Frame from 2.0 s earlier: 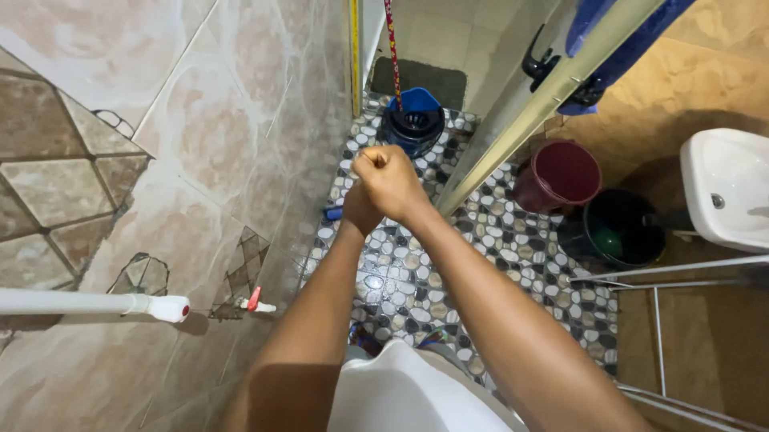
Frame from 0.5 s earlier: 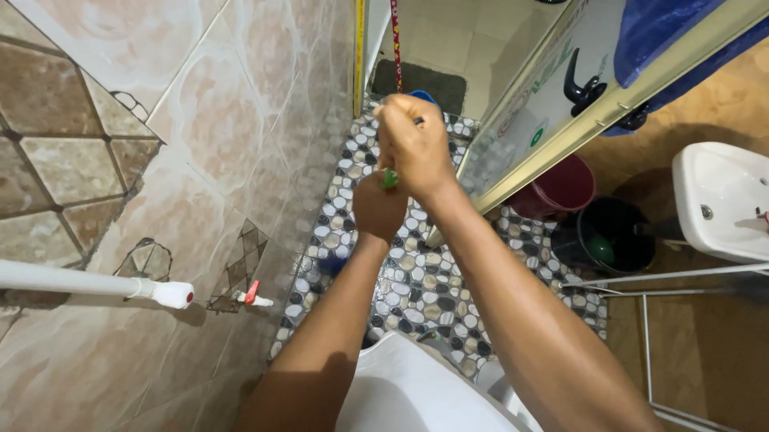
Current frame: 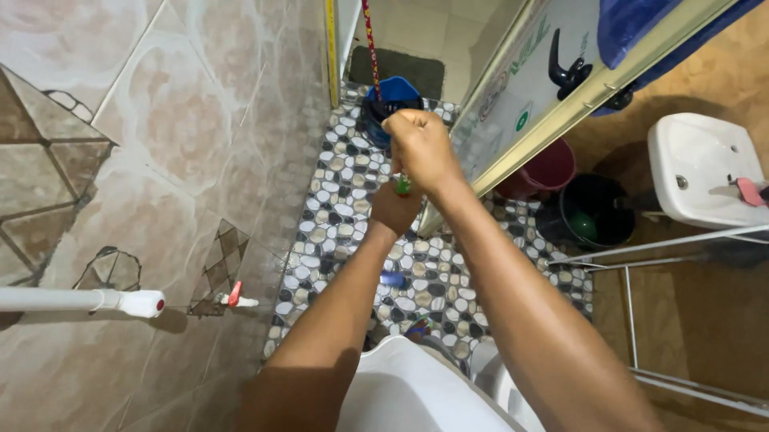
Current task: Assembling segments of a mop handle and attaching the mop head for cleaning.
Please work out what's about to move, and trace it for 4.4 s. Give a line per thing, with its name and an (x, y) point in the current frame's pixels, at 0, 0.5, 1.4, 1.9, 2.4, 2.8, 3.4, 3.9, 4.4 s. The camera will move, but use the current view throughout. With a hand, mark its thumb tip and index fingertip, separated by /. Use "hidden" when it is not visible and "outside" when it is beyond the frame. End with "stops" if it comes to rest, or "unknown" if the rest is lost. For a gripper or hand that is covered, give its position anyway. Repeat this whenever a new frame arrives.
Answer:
green-handled floor brush with blue head: (402, 186) (407, 135) (400, 185) (374, 193) (339, 193) (343, 219) (354, 264) (348, 324) (378, 381)
left hand: (424, 186)/(414, 200) (426, 127)/(423, 135) (420, 181)/(414, 188) (389, 187)/(381, 202) (356, 181)/(353, 186) (355, 199)/(352, 205) (362, 234)/(355, 234) (342, 281)/(332, 283) (364, 325)/(359, 323)
right hand: (391, 119)/(400, 147) (430, 60)/(422, 66) (420, 99)/(411, 154) (376, 131)/(382, 161) (326, 136)/(343, 174) (305, 159)/(328, 182) (312, 227)/(345, 247) (328, 329)/(362, 334) (349, 414)/(386, 405)

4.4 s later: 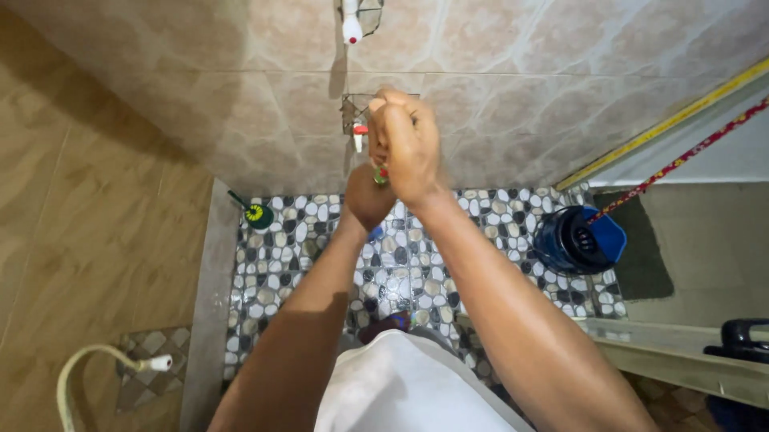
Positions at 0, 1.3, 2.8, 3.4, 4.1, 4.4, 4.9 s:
green-handled floor brush with blue head: (380, 176) (298, 264) (234, 329) (253, 310) (248, 325) (278, 320) (289, 249)
left hand: (408, 175)/(405, 178) (319, 243)/(313, 244) (239, 289)/(229, 291) (269, 281)/(270, 289) (258, 298)/(268, 300) (292, 286)/(295, 288) (313, 229)/(320, 242)
right hand: (380, 106)/(390, 137) (260, 239)/(284, 261) (146, 362)/(211, 340) (168, 330)/(223, 320) (154, 332)/(209, 317) (201, 339)/(234, 335) (186, 264)/(246, 254)

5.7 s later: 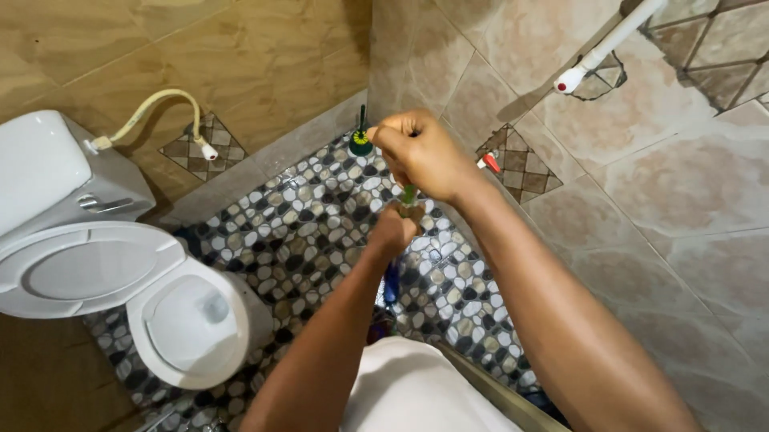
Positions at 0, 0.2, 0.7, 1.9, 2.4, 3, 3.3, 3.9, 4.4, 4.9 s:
green-handled floor brush with blue head: (407, 198) (411, 175) (383, 114) (416, 121) (431, 92) (532, 166) (580, 169) (613, 232) (623, 181) (598, 189)
left hand: (421, 204)/(417, 214) (429, 189)/(424, 202) (412, 141)/(394, 128) (431, 142)/(423, 158) (444, 116)/(436, 130) (537, 191)/(525, 198) (563, 203)/(547, 206) (633, 255)/(650, 245) (603, 208)/(579, 217) (576, 218)/(561, 222)
right hand: (370, 127)/(401, 157) (376, 79)/(404, 119) (371, 25)/(385, 64) (394, 46)/(404, 62) outside/(450, 32) (564, 90)/(577, 117) (631, 77)/(640, 115) (652, 159)/(678, 187) (701, 103)/(713, 143) (671, 119)/(667, 147)

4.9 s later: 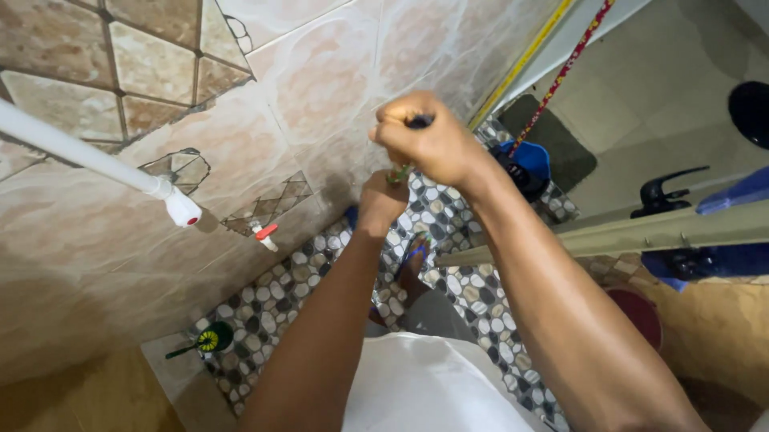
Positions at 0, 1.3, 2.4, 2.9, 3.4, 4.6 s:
green-handled floor brush with blue head: (398, 175) (495, 125) (552, 62) (492, 101) (534, 68) (567, 41)
left hand: (401, 175)/(398, 185) (511, 113)/(510, 88) (534, 84)/(521, 110) (472, 119)/(466, 126) (521, 93)/(519, 89) (561, 60)/(538, 50)
right hand: (371, 130)/(413, 148) (479, 64)/(519, 70) outside/(611, 1) (520, 28)/(540, 56) outside outside

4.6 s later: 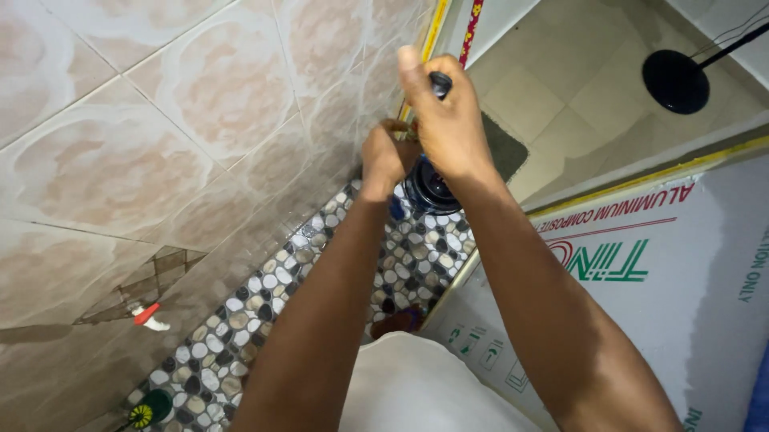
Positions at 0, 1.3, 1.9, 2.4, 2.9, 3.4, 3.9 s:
green-handled floor brush with blue head: (408, 134) (418, 153) (416, 176) (414, 201) (406, 166) (427, 186) (452, 151)
left hand: (425, 137)/(404, 125) (431, 148)/(426, 152) (437, 176)/(426, 189) (426, 215)/(423, 232) (427, 166)/(420, 165) (423, 198)/(418, 207) (455, 162)/(445, 166)
right hand: (409, 62)/(419, 95) (432, 104)/(438, 133) (444, 103)/(454, 141) (456, 86)/(437, 157) (419, 85)/(427, 144) (449, 83)/(465, 134) (482, 31)/(490, 88)

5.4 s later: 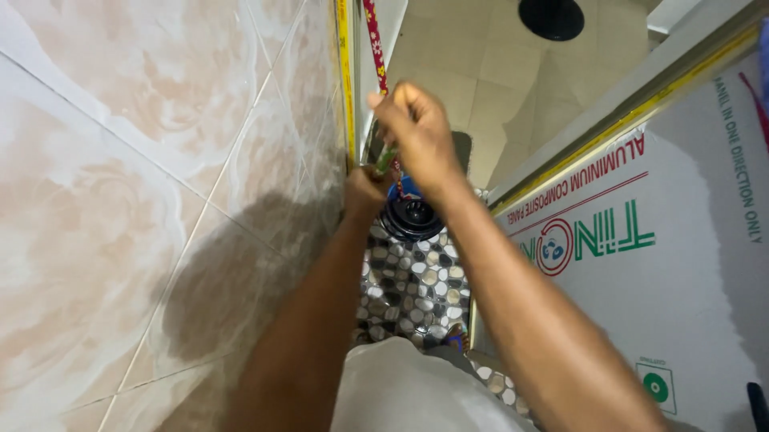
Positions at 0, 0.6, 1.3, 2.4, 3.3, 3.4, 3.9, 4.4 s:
green-handled floor brush with blue head: (383, 162) (391, 161) (393, 154) (388, 159) (395, 166) (388, 159) (432, 170) (462, 204)
left hand: (396, 173)/(382, 173) (405, 179)/(393, 182) (407, 177)/(397, 176) (400, 171)/(391, 171) (396, 188)/(383, 188) (387, 172)/(378, 174) (431, 189)/(409, 195) (458, 217)/(445, 219)
right hand: (375, 94)/(396, 122) (380, 74)/(397, 103) (376, 66)/(401, 95) (361, 88)/(386, 112) (406, 65)/(406, 108) (392, 71)/(400, 116) (471, 34)/(459, 92) (468, 109)/(488, 159)

